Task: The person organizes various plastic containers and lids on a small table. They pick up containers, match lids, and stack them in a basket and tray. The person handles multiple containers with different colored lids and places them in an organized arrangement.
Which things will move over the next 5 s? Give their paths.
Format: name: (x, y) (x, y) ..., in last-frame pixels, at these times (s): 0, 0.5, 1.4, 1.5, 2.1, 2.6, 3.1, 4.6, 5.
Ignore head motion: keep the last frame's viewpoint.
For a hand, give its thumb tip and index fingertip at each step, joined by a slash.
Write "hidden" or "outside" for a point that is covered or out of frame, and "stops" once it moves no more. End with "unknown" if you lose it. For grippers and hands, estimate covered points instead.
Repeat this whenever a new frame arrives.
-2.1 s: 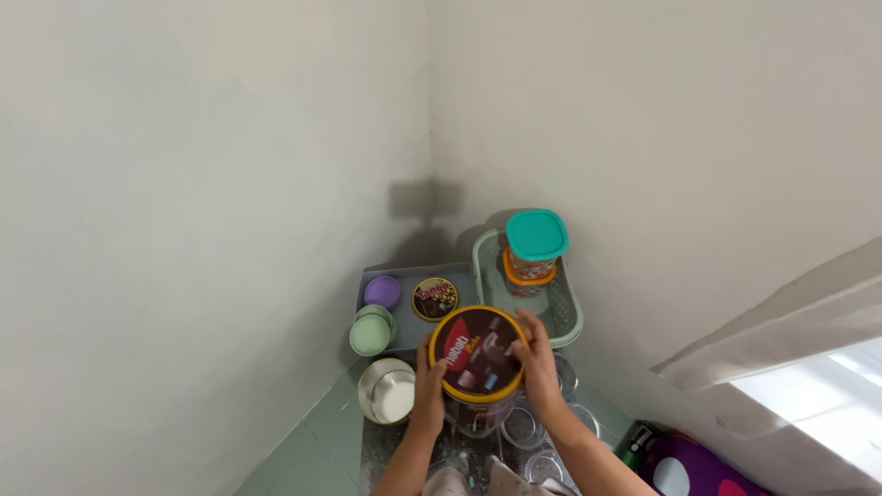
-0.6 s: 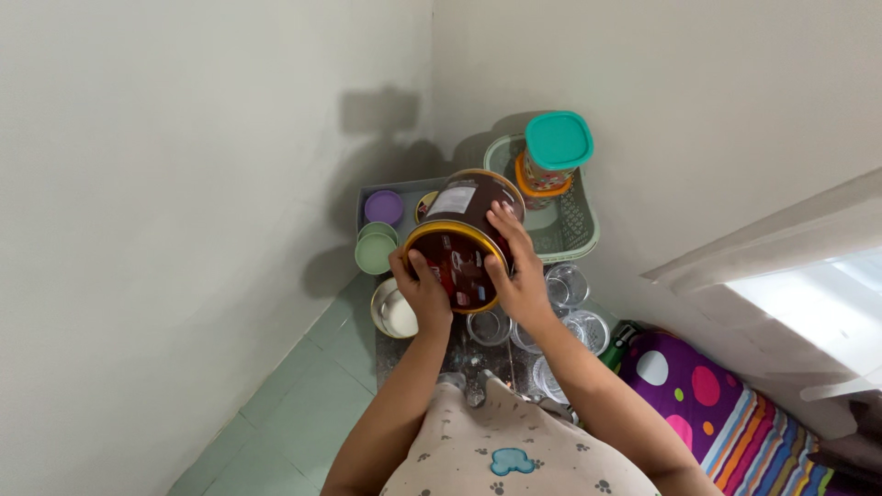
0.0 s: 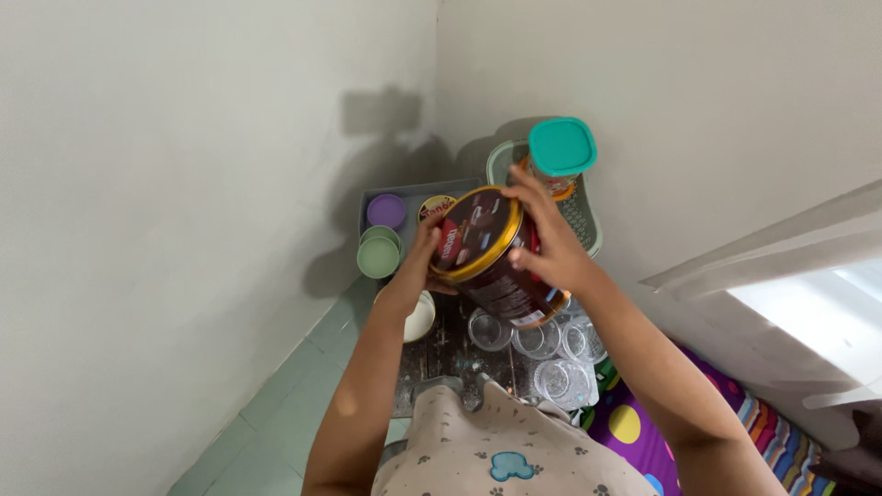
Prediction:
brown Nabati tin: (499, 256) (493, 280) (493, 297) (495, 301) (493, 304) (479, 242) (503, 190) (566, 231) (550, 257)
left hand: (435, 231)/(440, 216) (444, 244)/(445, 227) (443, 253)/(448, 241) (442, 253)/(446, 240) (426, 252)/(446, 248) (423, 235)/(436, 207) (465, 255)/(451, 222) (557, 245)/(542, 230) (541, 274)/(527, 260)
right hand: (507, 254)/(509, 190) (520, 214)/(508, 205) (507, 241)/(508, 231) (505, 241)/(508, 233) (512, 227)/(505, 236) (514, 253)/(520, 215) (535, 253)/(561, 196) (605, 246)/(608, 233) (582, 268)/(589, 255)

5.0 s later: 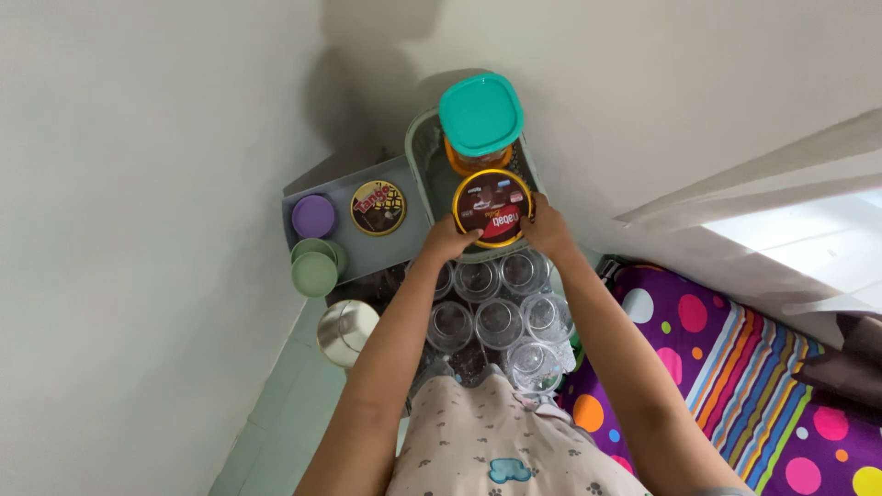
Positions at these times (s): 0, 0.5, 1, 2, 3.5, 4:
brown Nabati tin: (492, 208) (490, 209) (490, 203) (504, 183) stops
Tango tin: (347, 333) (347, 333) (347, 333) (347, 333) (365, 325) (402, 325)
round Tango lid: (378, 207) (378, 207) (378, 207) (384, 197) (413, 259) (446, 205)
left hand: (481, 233)/(467, 219) (484, 235)/(465, 242) (481, 226)/(467, 232) (382, 207)/(352, 203) (381, 370)/(366, 339) (373, 320)/(365, 318)
right hand: (524, 216)/(531, 197) (512, 214)/(528, 197) (510, 206)/(527, 196) (394, 202)/(405, 179) (436, 245)/(440, 227) (481, 218)/(486, 189)

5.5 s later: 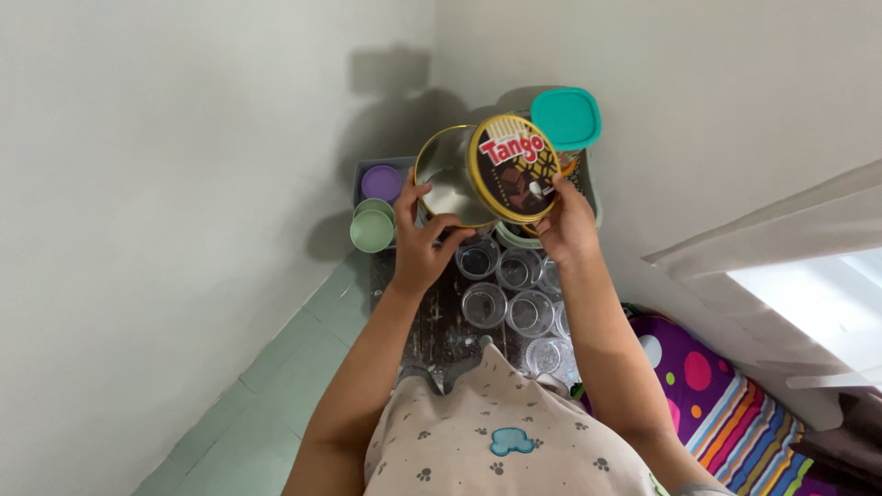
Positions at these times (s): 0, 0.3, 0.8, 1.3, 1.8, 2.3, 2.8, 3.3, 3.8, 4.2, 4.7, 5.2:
Tango tin: (455, 176) (457, 189) (472, 226) (475, 250) (478, 229) (468, 209) (476, 206) (472, 243) (487, 250) (487, 258) (535, 222) (542, 223)
round Tango lid: (515, 168) (503, 188) (496, 207) (484, 204) (479, 217) (475, 244) (485, 251) (472, 239) (486, 194) (482, 200) (537, 190) (552, 206)
left hand: (474, 232)/(456, 227) (480, 246)/(460, 238) (498, 265)/(467, 234) (464, 232)/(419, 171) (442, 247)/(436, 180) (436, 235)/(432, 205) (455, 233)/(444, 208) (429, 212)/(430, 203) (430, 181)/(458, 186) (431, 192)/(461, 196) (499, 200)/(494, 171) (527, 205)/(516, 182)
right hand: (559, 177)/(540, 169) (548, 186)/(532, 182) (533, 198)/(520, 165) (524, 200)/(512, 173) (522, 206)/(516, 174) (517, 240)/(521, 205) (520, 223)/(516, 202) (507, 210)/(499, 186) (540, 177)/(511, 180) (530, 196)/(514, 194) (590, 189)/(570, 185) (590, 207)/(591, 199)

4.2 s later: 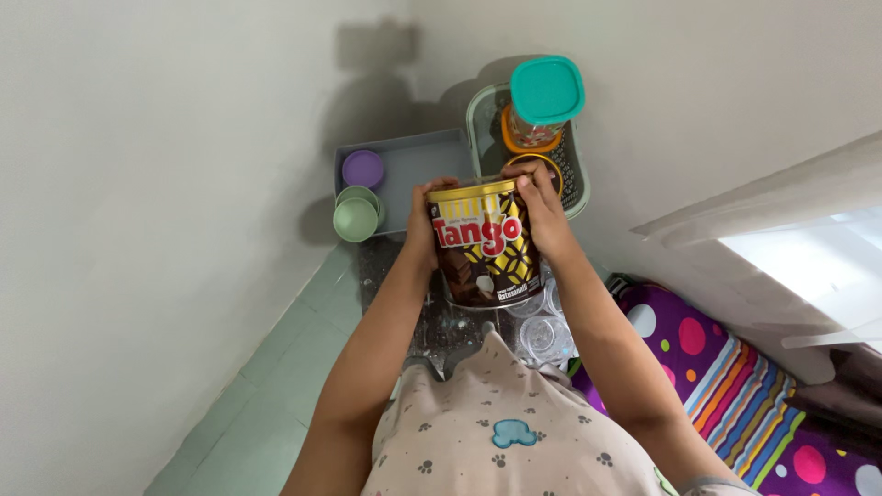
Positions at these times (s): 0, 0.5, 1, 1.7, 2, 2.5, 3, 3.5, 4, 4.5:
Tango tin: (485, 245) (533, 204) (541, 204) (547, 156) stops
round Tango lid: (475, 187) (533, 172) (550, 186) (547, 126) stops
purple screw lid: (362, 169) (362, 169) (362, 169) (362, 169) (362, 169) (362, 169) (354, 152) (365, 141) (447, 230) (513, 251)
clear plastic jar: (477, 296) (477, 296) (477, 296) (477, 296) (477, 296) (477, 296) (477, 296) (477, 296) (478, 286) (479, 276)
left hand: (424, 182)/(455, 184) (493, 185)/(486, 155) (522, 188)/(511, 164) (504, 185)/(485, 166) (435, 188)/(415, 174) (346, 165)/(335, 165) (352, 151)/(335, 152) (373, 146)/(346, 147) (434, 252)/(442, 242) (485, 289)/(450, 242)
right hand: (524, 180)/(508, 179) (586, 168)/(565, 165) (587, 186)/(588, 177) (591, 178)/(614, 164) (488, 171)/(505, 132) (390, 177)/(397, 159) (376, 173)/(381, 156) (376, 165)/(376, 135) (438, 258)/(452, 194) (513, 263)/(515, 217)

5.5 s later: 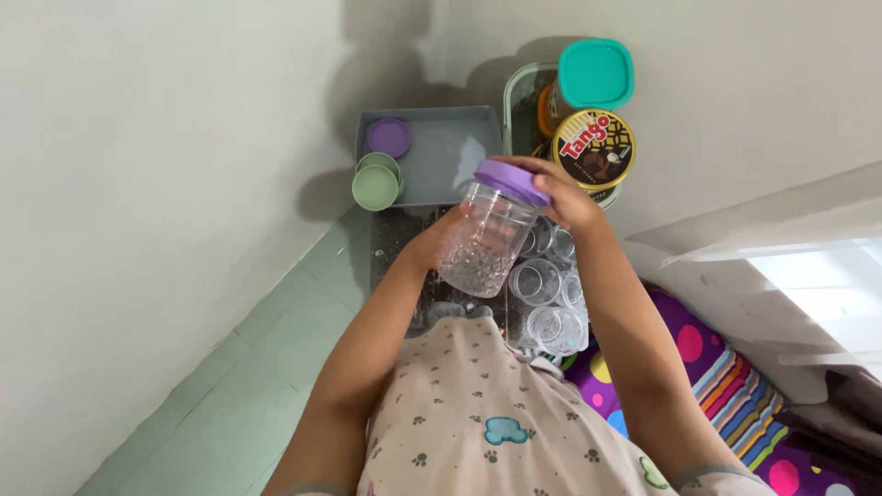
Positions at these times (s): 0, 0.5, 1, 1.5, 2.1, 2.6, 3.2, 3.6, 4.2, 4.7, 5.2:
purple screw lid: (513, 182) (498, 199) (487, 200) (486, 209) (483, 203) (482, 205) (485, 199) (496, 128) (481, 104) stops
clear plastic jar: (487, 241) (480, 244) (476, 241) (466, 247) (469, 251) (471, 242) (477, 241) (477, 155) (481, 124) stops
left hand: (467, 202)/(508, 210) (474, 205)/(490, 194) (502, 232)/(462, 183) (495, 242)/(466, 188) (477, 215)/(482, 202) (500, 237)/(446, 179) (495, 234)/(448, 187) (429, 192)/(433, 191) (410, 239)/(416, 252) (402, 231)/(411, 244) (403, 244)/(411, 252)
right hand: (538, 181)/(499, 162) (508, 204)/(485, 178) (486, 200)/(479, 179) (486, 189)/(482, 190) (490, 212)/(473, 181) (475, 195)/(474, 176) (477, 203)/(473, 178) (482, 149)/(499, 101) (466, 127)/(483, 85) (464, 122)/(484, 82) (435, 128)/(438, 72)

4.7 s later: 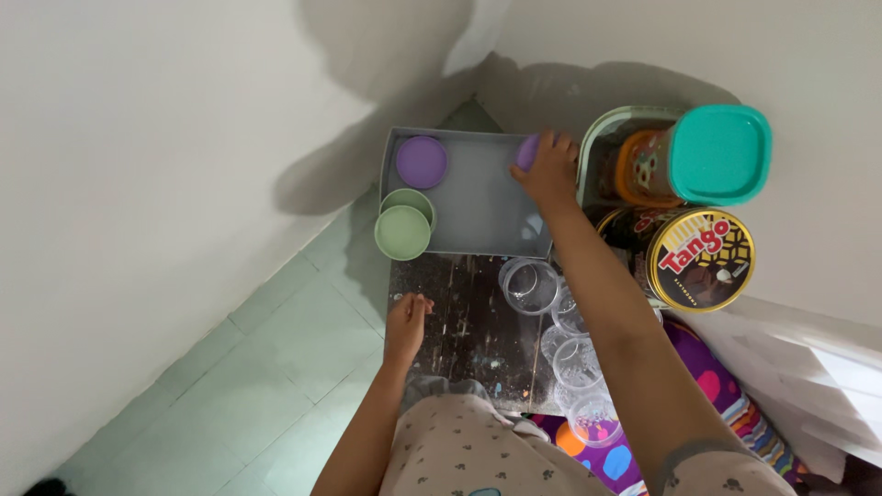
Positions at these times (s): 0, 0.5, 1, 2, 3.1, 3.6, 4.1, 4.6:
purple screw lid: (422, 161) (422, 161) (417, 178) (481, 201) (545, 312) (541, 332) (535, 332) (535, 356)
clear plastic jar: (529, 285) (529, 285) (529, 285) (517, 294) (521, 377) (504, 384) (503, 384) (502, 405)
left hand: (420, 297)/(427, 311) (418, 307)/(425, 315) (403, 339)/(410, 342) (518, 332)/(493, 269) (552, 408)/(511, 327) (529, 401)/(500, 309) (543, 419)/(522, 327) (530, 420)/(527, 336)
right hand: (512, 175)/(547, 131) (477, 182)/(494, 118) (437, 213)/(407, 173) (509, 203)/(502, 200) (569, 327)/(550, 307) (553, 410)/(542, 344) (540, 398)/(531, 334) (543, 428)/(518, 355)

